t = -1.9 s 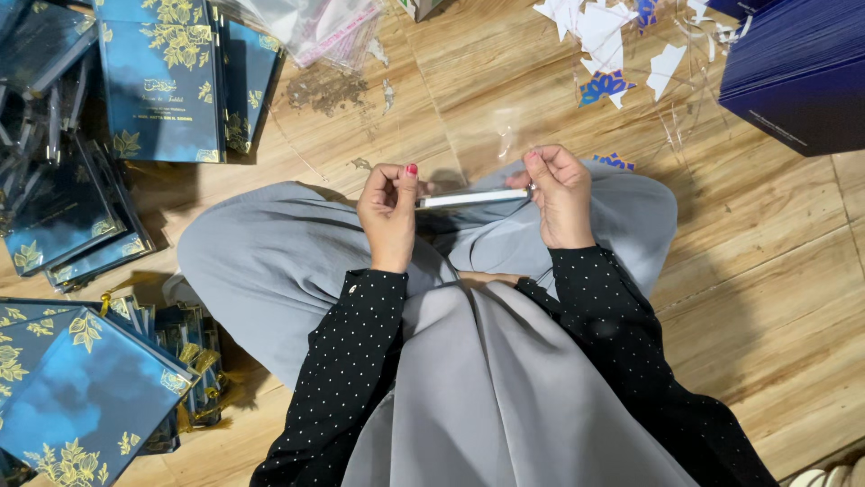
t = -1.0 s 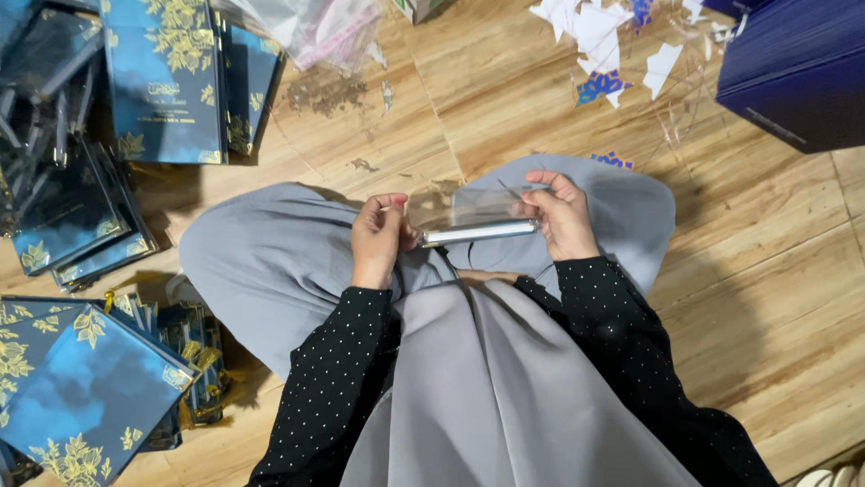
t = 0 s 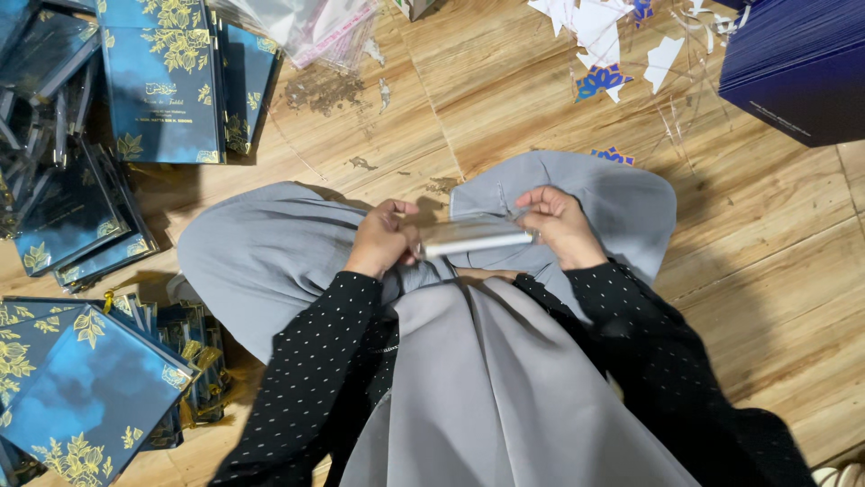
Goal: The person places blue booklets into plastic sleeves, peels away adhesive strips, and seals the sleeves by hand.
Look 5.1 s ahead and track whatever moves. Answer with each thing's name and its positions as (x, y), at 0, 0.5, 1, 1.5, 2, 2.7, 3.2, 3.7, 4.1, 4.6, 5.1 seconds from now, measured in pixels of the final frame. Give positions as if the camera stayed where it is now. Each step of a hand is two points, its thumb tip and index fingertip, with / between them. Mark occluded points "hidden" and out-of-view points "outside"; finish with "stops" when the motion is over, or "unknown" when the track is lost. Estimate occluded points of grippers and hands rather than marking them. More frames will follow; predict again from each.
blue booklet in clear plastic sleeve: (476, 239) (466, 241) (467, 219) (167, 35) (101, 14) outside stops
blue booklet with gold tassel: (164, 92) (164, 92) (164, 92) (164, 92) (164, 92) (194, 118) (493, 126) (514, 102) (510, 94) (509, 98) (508, 102)
thin adhesive backing strip: (504, 198) (535, 185) (526, 212) hidden hidden hidden hidden hidden hidden hidden hidden
left hand: (414, 238)/(415, 212) (422, 249)/(402, 215) (442, 214)/(431, 223) (142, 57)/(133, 72) unknown
right hand: (520, 222)/(516, 203) (517, 239)/(529, 213) (517, 227)/(537, 198) (483, 191)/(481, 181) (452, 204)/(453, 187) (448, 205)/(445, 196) (505, 130)/(512, 114) (532, 109)/(542, 107) (524, 103)/(537, 98) (520, 106)/(538, 99) (527, 117)/(541, 106)

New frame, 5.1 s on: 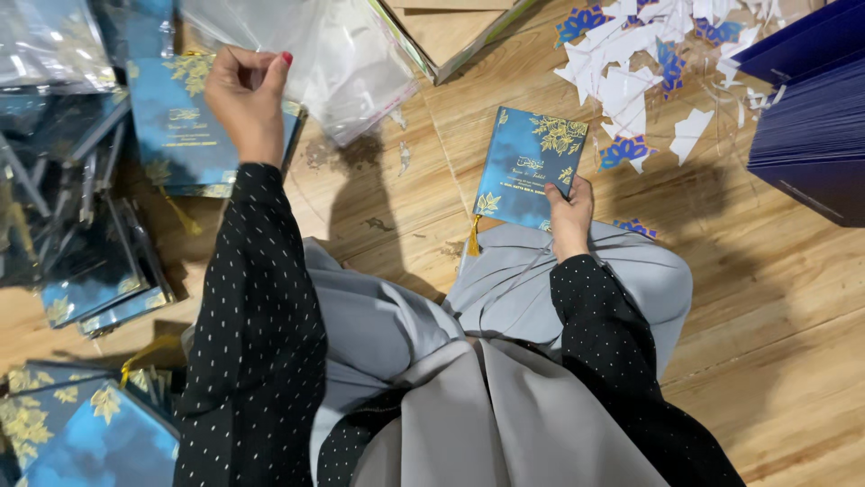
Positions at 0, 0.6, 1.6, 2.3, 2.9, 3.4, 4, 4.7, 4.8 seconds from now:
blue booklet with gold tassel: (531, 168) (532, 174) (532, 174) (532, 174) (527, 186) (540, 213) (544, 215) (514, 222) (510, 225)
clear plastic sleeve: (270, 34) (463, 258) (402, 240) (386, 264) (357, 262) stops
left hand: (290, 56)/(274, 69) (481, 269)/(480, 245) (466, 253)/(458, 235) (435, 238)/(424, 236) (478, 263)/(465, 222) (503, 234)/(472, 217) (463, 204)/(460, 179) (475, 202)/(452, 174) (477, 203)/(461, 156)
right hand: (550, 185)/(564, 172) (485, 231)/(480, 222) (472, 236)/(474, 237) (473, 227)/(484, 214) (519, 195)/(546, 123) (560, 193)/(592, 175) (585, 201)/(598, 187) (562, 208)/(562, 192) (555, 208)/(554, 192)

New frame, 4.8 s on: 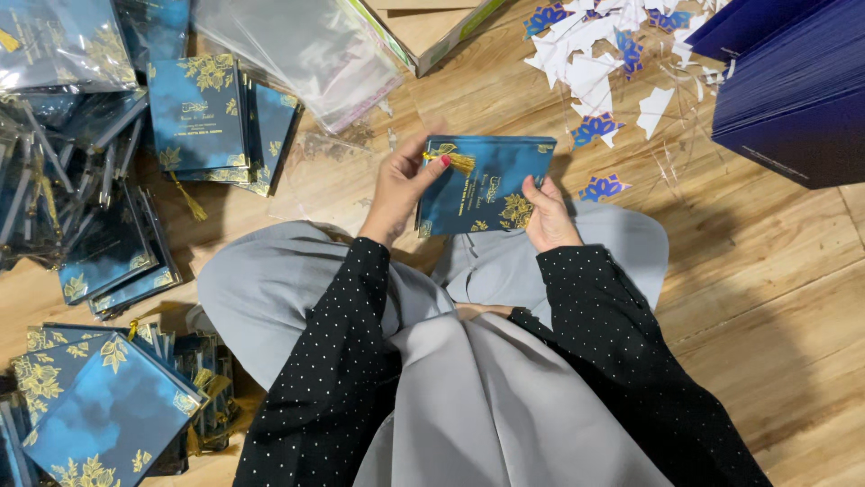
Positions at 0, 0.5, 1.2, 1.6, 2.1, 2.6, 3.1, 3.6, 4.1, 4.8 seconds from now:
blue booklet with gold tassel: (487, 185) (514, 194) (503, 186) (496, 196) (486, 204) (485, 213) (468, 205) (484, 202) (504, 177) (496, 186)
clear plastic sleeve: (331, 183) (331, 183) (362, 182) stops
left hand: (451, 157)/(435, 117) (497, 175)/(496, 147) (414, 217)/(395, 207) (404, 204)/(400, 205) (407, 211)/(399, 211) (420, 196)/(417, 197) (441, 172)/(434, 167) (449, 163)/(446, 167) (417, 212)/(402, 211) (416, 211)/(403, 210)
right hand: (529, 174)/(528, 162) (505, 167)/(558, 163) (515, 145)/(514, 155) (488, 160)/(517, 156) (479, 172)/(530, 152) (471, 196)/(529, 149) (475, 176)/(521, 150) (477, 164)/(485, 171) (531, 134)/(532, 151) (514, 146)/(520, 161)

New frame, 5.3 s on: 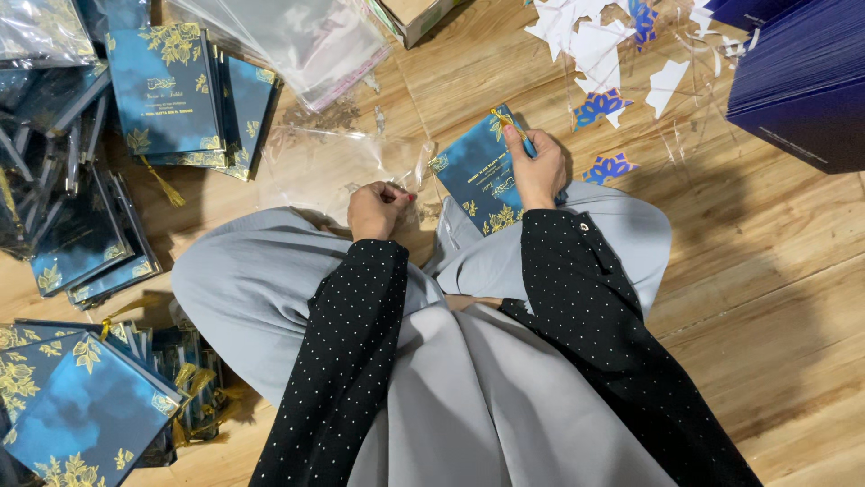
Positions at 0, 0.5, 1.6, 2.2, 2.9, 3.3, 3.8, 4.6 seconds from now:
blue booklet with gold tassel: (487, 170) (482, 173) (486, 173) (478, 185) (465, 189) (452, 187) stops
clear plastic sleeve: (345, 169) (351, 168) (368, 117) (365, 124) (342, 154) (334, 146) (334, 144) (350, 153)
left hand: (410, 202)/(404, 201) (405, 191)/(396, 197) (433, 152)/(425, 154) (433, 161)/(426, 164) (419, 151)/(416, 150) (404, 147)/(400, 132) (413, 141)/(416, 145) (413, 135)/(414, 135)
right hand: (508, 127)/(515, 144) (503, 128)/(512, 143) (483, 129)/(502, 127) (484, 139)/(499, 139) (457, 148)/(471, 143) (454, 147)/(469, 143) stops

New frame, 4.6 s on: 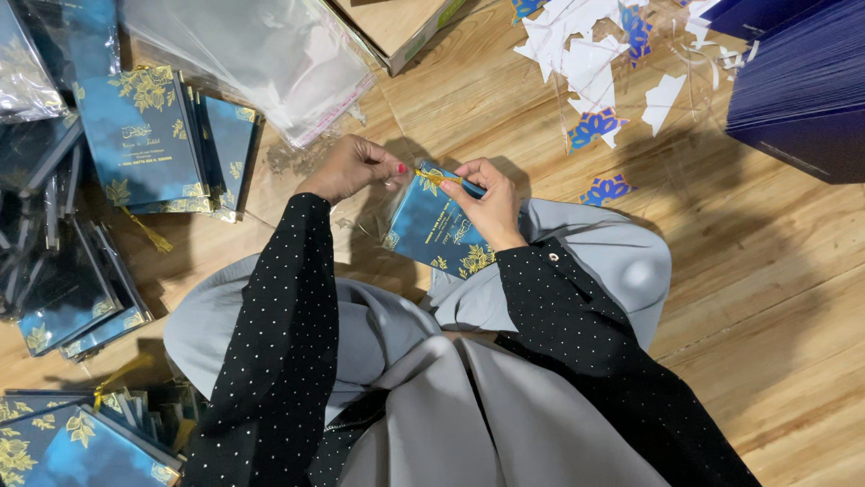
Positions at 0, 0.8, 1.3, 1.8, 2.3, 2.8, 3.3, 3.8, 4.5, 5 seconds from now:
blue booklet with gold tassel: (443, 222) (438, 228) (434, 237) (437, 237) (439, 235) (438, 234) (437, 238) (442, 200) (461, 229) (459, 225)
clear plastic sleeve: (338, 203) (340, 201) (335, 205) (334, 202) (334, 200) (329, 199) (323, 187) (387, 144) (442, 149) (436, 151)
left hand: (403, 172)/(404, 171) (418, 176)/(421, 170) (429, 185)/(434, 178) (422, 186)/(438, 169) (415, 185)/(430, 157) (429, 177)/(436, 155) (438, 185)/(448, 174) (392, 171)/(350, 155) (419, 208)/(417, 206) (425, 218)/(412, 216)
right hand: (443, 184)/(457, 174) (440, 193)/(452, 182) (434, 200)/(444, 187) (435, 204)/(447, 171) (436, 206)/(453, 167) (439, 205)/(459, 161) (433, 209)/(457, 156) (474, 166)/(480, 155) (487, 193)/(489, 183) (488, 210)/(489, 192)

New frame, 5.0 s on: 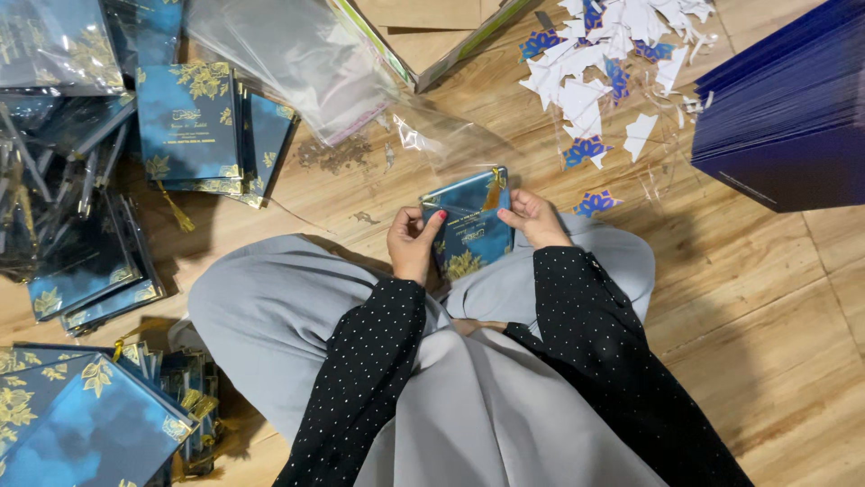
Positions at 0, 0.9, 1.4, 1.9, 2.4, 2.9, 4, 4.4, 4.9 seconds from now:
blue booklet with gold tassel: (469, 223) (473, 170) (436, 160) (454, 185) (462, 183) (460, 190) (483, 186) (447, 182) (447, 180)
clear plastic sleeve: (453, 156) (471, 152) (430, 154) (448, 180) (453, 179) (444, 183) (484, 178) (444, 177) (443, 175)
left hand: (440, 212)/(428, 211) (441, 189)/(434, 179) (427, 197)/(424, 200) (448, 206)/(431, 206) (416, 201)/(409, 195) (360, 182)/(359, 180) (462, 195)/(462, 170) (416, 198)/(412, 188) (423, 195)/(415, 179)
right hand: (495, 212)/(496, 197) (497, 196)/(511, 197) (491, 188)/(494, 181) (479, 211)/(481, 203) (487, 211)/(491, 192) (488, 214)/(490, 194) (504, 189)/(534, 156) (474, 189)/(479, 177) (475, 183)/(483, 168)

